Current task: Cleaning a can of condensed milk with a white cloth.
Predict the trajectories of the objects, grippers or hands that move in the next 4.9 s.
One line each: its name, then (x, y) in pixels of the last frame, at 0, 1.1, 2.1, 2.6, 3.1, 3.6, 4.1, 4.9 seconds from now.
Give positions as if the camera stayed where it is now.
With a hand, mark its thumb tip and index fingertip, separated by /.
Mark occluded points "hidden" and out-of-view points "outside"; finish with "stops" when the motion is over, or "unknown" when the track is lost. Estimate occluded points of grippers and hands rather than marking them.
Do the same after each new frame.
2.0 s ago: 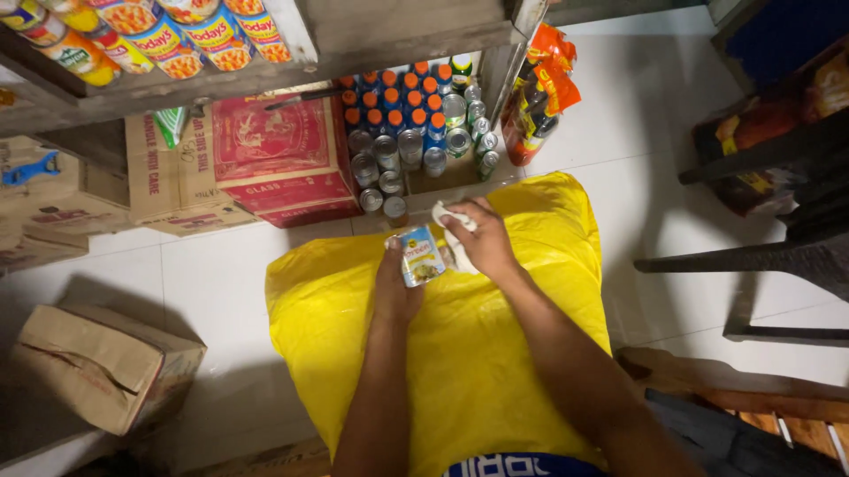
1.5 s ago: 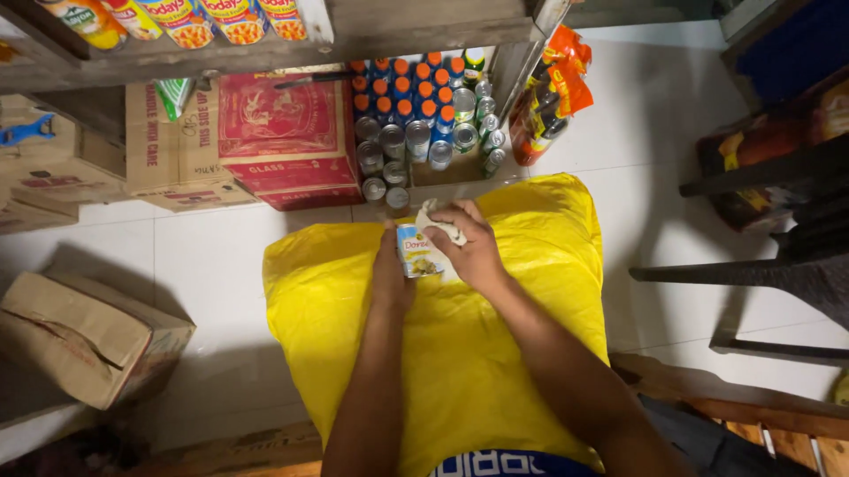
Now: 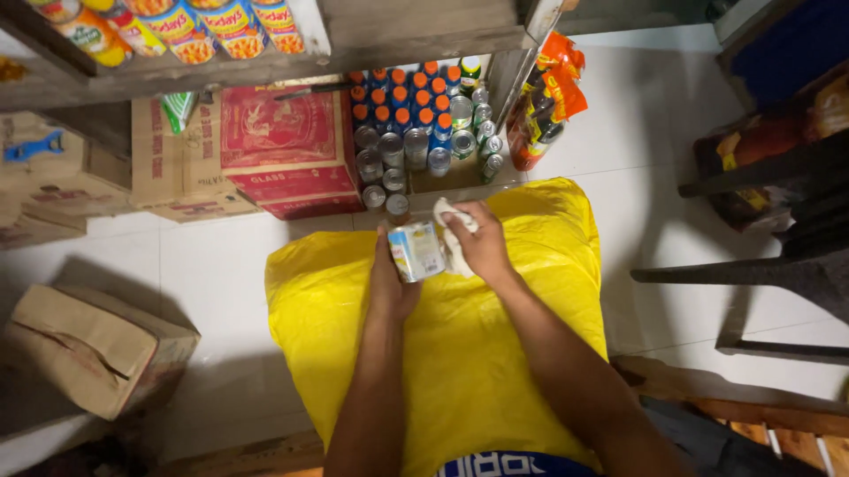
white cloth: (454, 235) (436, 245) (448, 251) (430, 268) (431, 272) (435, 274) (430, 273) (459, 242)
left hand: (376, 225)/(407, 222) (394, 223)/(411, 226) (397, 227)/(416, 231) (403, 232)/(429, 239) (401, 226)/(424, 235) (392, 223)/(430, 237) (395, 226)/(418, 236) (402, 228)/(416, 225)
right hand: (444, 219)/(451, 211) (427, 242)/(429, 227) (437, 249)/(442, 227) (416, 281)/(417, 267) (417, 281)/(420, 268) (424, 282)/(421, 269) (414, 283)/(419, 271) (448, 231)/(457, 221)

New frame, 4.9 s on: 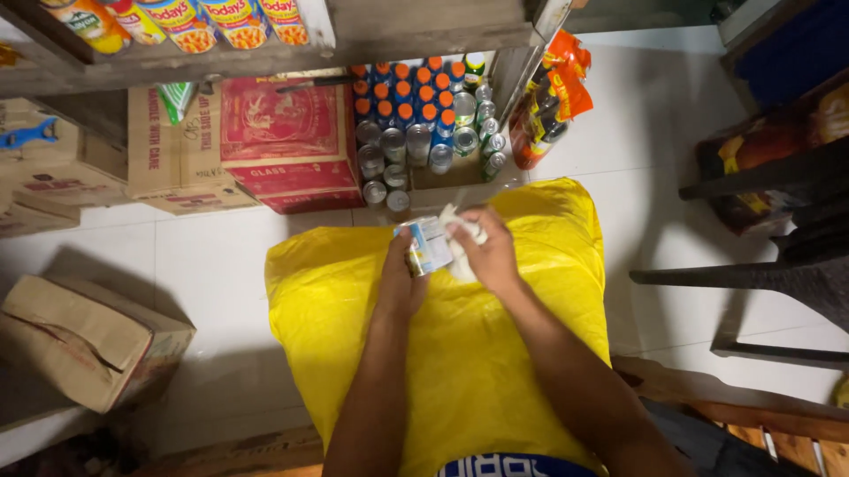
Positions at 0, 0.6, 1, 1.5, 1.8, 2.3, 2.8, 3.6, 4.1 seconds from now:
blue and white condensed milk can: (426, 245) (420, 238) (396, 238) (417, 246) (415, 246) (454, 252) (460, 246) stops
white cloth: (460, 241) (428, 260) (457, 247) (442, 251) (448, 239) (487, 246) (476, 282) (491, 261) (516, 231)
left hand: (404, 226)/(417, 223) (401, 227)/(413, 232) (358, 220)/(386, 214) (389, 224)/(416, 225) (384, 229)/(413, 226) (474, 285)/(448, 223) (470, 278)/(456, 222) (465, 272)/(458, 219) (464, 273)/(451, 218)
right hand: (450, 230)/(459, 220) (414, 270)/(419, 257) (448, 223)/(455, 218) (426, 254)/(434, 237) (439, 228)/(446, 214) (475, 229)/(482, 215) (463, 277)/(460, 268) (483, 268)/(486, 259) (509, 235)/(508, 217)

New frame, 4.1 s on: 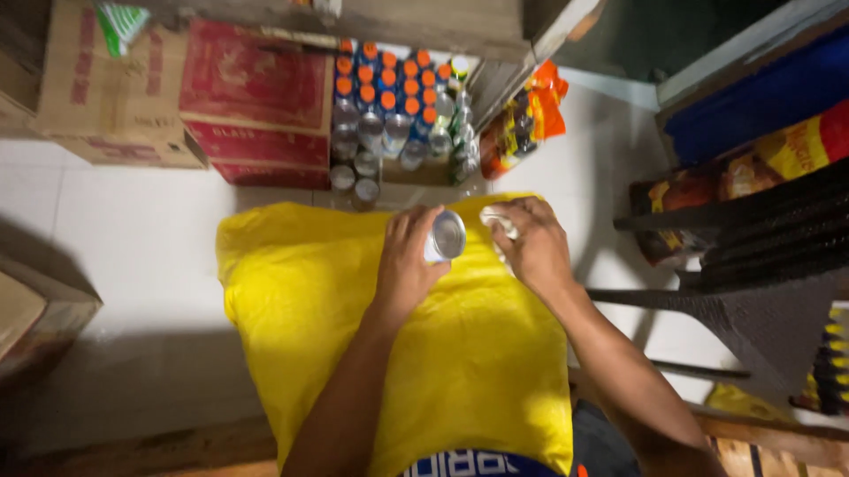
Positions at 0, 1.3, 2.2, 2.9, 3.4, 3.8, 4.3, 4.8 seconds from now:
blue and white condensed milk can: (444, 236) (452, 247) (449, 250) (453, 253) (445, 245) stops
white cloth: (499, 228) (489, 259) (505, 283) (506, 276) (469, 262) (471, 267) (478, 238) (485, 265)
left hand: (443, 265)/(440, 208) (449, 273)/(454, 219) (445, 276)/(453, 222) (449, 274)/(459, 226) (442, 272)/(448, 218) stops
right hand: (493, 231)/(493, 213) (472, 238)/(472, 228) (483, 270)/(478, 264) (478, 248)/(475, 241) (466, 268)/(468, 258) (472, 267)/(474, 268) (472, 243)/(469, 233) (468, 259)/(472, 261)

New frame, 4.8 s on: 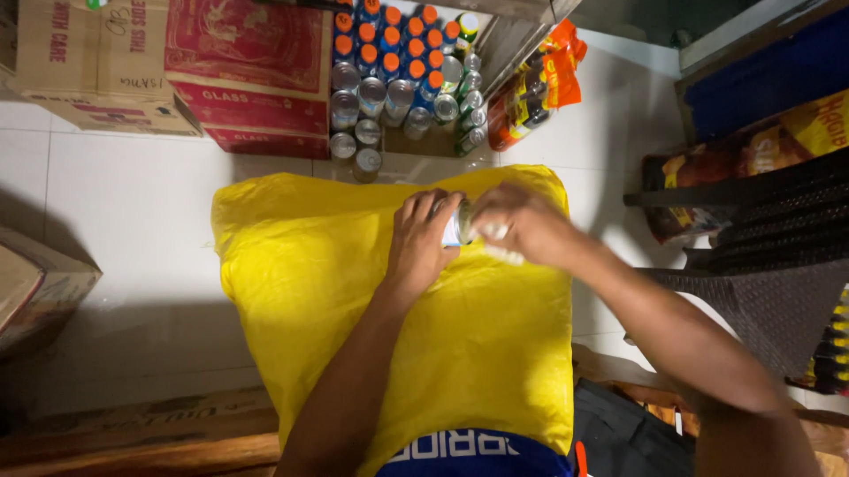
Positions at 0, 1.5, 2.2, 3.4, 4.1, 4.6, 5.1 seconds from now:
blue and white condensed milk can: (455, 224) (454, 216) (459, 220) (464, 231) (458, 226) (456, 221) (425, 205)
white cloth: (496, 241) (478, 215) (489, 224) (503, 228) (517, 258) (489, 243) (495, 229)
left hand: (452, 248)/(460, 195) (459, 247)/(454, 188) (456, 249)/(460, 191) (458, 258)/(470, 202) (454, 253)/(465, 195) (457, 250)/(460, 190) (416, 188)/(417, 185)
right hand: (478, 234)/(482, 237) (474, 223)/(474, 205) (477, 209)/(481, 200) (485, 220)/(484, 205) (501, 239)/(488, 237) (477, 241)/(475, 225) (488, 208)/(494, 189)

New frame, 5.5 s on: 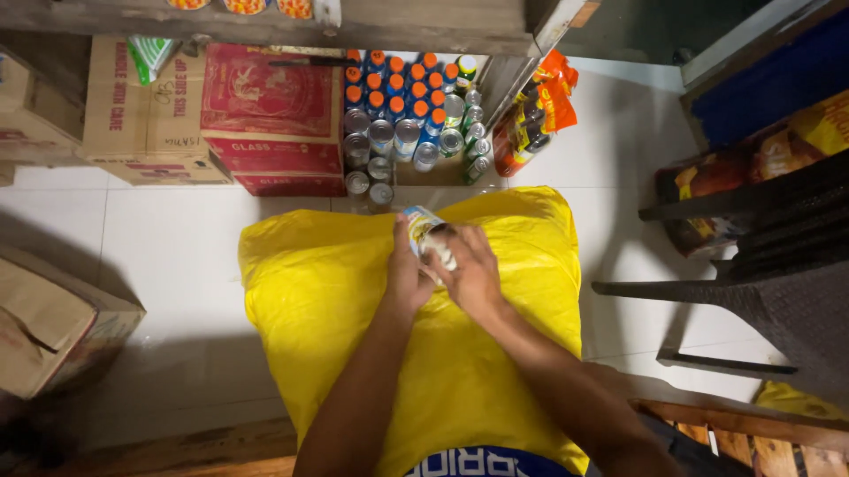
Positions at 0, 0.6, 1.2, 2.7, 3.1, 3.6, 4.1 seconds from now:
blue and white condensed milk can: (423, 231) (414, 230) (408, 225) outside outside outside outside
white cloth: (439, 253) (453, 241) (436, 274) hidden hidden hidden hidden
left hand: (399, 210)/(423, 216) (379, 218)/(408, 212) (384, 209)/(404, 216) (579, 11)/outside outside outside outside
right hand: (432, 249)/(438, 237) (443, 246)/(449, 231) (422, 263)/(424, 250) (593, 30)/outside outside outside outside

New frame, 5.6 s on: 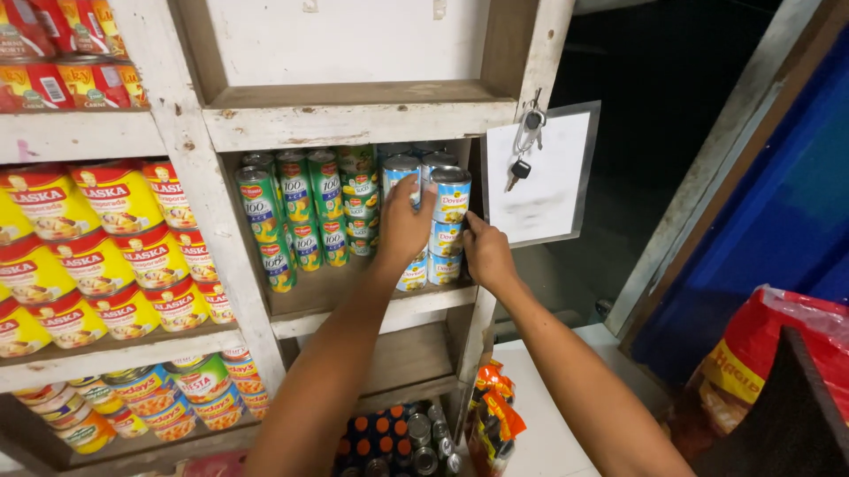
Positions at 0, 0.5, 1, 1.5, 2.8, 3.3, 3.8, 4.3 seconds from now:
blue and white condensed milk can: (450, 193) (457, 213) hidden hidden hidden hidden hidden hidden
left hand: (432, 187)/(417, 178) (376, 409)/(379, 411) outside outside outside outside outside outside
right hand: (469, 236)/(466, 216) (440, 395)/(439, 397) outside outside outside outside outside outside

